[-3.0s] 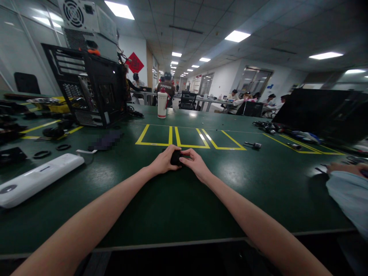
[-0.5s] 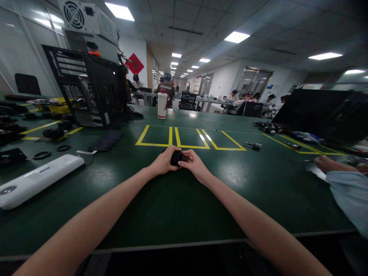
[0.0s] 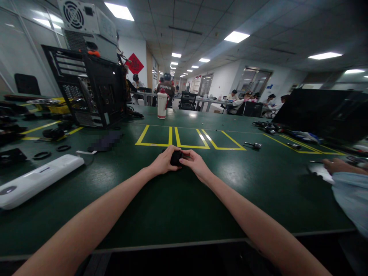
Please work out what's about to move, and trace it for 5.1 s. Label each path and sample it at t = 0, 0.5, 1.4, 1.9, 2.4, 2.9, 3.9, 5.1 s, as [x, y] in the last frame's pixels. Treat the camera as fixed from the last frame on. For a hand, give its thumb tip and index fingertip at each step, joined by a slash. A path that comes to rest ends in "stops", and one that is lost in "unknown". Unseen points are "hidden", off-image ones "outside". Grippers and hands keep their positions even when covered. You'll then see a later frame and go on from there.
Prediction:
black round plastic part: [177, 159] [177, 158] [177, 158] [177, 158] [176, 155] [177, 156] [160, 188] [109, 219]
left hand: [180, 168]/[181, 150] [180, 167]/[181, 150] [180, 167]/[181, 150] [180, 167]/[181, 150] [180, 160]/[176, 149] [180, 160]/[178, 147] [167, 200]/[168, 175] [100, 227]/[122, 198]
right hand: [180, 161]/[181, 153] [180, 161]/[181, 153] [182, 158]/[182, 154] [181, 164]/[182, 154] [184, 162]/[183, 156] [181, 163]/[181, 157] [203, 191]/[197, 183] [109, 233]/[116, 204]

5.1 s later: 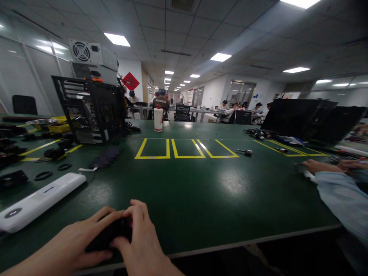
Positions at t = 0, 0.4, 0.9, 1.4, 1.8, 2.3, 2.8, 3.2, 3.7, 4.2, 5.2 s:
black round plastic part: [113, 233] [100, 248] [113, 198] [180, 167] [179, 165] [180, 168] [180, 171] stops
left hand: [105, 244]/[124, 213] [99, 253]/[110, 226] [119, 203]/[125, 189] [184, 172]/[185, 161] [183, 173]/[181, 159] [183, 176]/[185, 158] [184, 179]/[185, 162] [185, 180]/[184, 162] [184, 179]/[184, 162] [184, 179]/[184, 163] [181, 180]/[183, 163]
right hand: [114, 246]/[121, 218] [88, 269]/[111, 223] [172, 217]/[168, 206] [183, 164]/[181, 163] [184, 166]/[181, 161] [185, 168]/[184, 163] [184, 172]/[182, 164] [184, 171]/[181, 165] [184, 169]/[182, 166] [184, 170]/[182, 166] [182, 172]/[182, 167]

